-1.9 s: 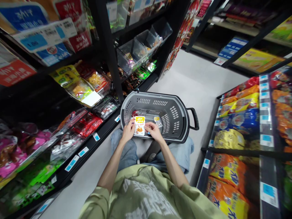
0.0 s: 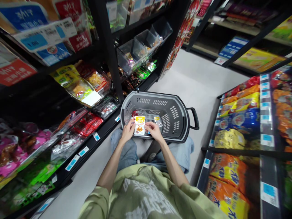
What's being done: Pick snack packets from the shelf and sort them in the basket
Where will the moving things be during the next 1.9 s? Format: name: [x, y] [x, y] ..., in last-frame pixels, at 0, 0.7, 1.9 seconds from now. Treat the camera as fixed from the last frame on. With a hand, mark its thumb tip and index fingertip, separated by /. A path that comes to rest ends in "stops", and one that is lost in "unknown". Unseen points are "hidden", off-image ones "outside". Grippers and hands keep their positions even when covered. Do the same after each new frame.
left hand: [135, 124]/[136, 122] [141, 129]/[139, 121] [131, 130]/[137, 127]

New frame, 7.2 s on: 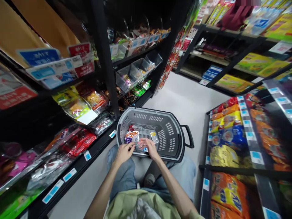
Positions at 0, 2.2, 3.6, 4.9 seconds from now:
yellow and white snack packet: [154, 137] [149, 141] [142, 138] [142, 148]
left hand: [134, 146]/[136, 145] [135, 150]/[134, 150] [134, 145]/[133, 145] [137, 159]/[136, 147]
right hand: [146, 138]/[140, 140] [149, 138]/[151, 139] [145, 141]/[146, 138] [148, 145]/[147, 141]

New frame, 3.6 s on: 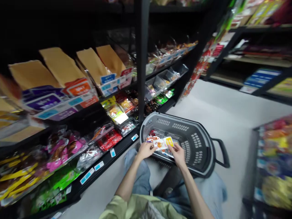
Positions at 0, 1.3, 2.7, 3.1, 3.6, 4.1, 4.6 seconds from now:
yellow and white snack packet: [165, 143] [164, 153] stops
left hand: [157, 148]/[156, 148] [160, 162]/[158, 151] [159, 161]/[158, 155] stops
right hand: [168, 146]/[169, 143] [172, 151]/[170, 147] stops

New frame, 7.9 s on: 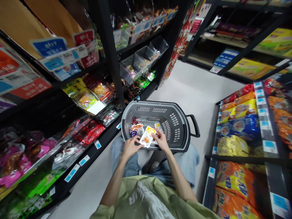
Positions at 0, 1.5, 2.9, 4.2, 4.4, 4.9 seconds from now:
left hand: [143, 145]/[141, 138] [150, 146]/[152, 140] [145, 138]/[144, 133] [143, 136]/[143, 136] stops

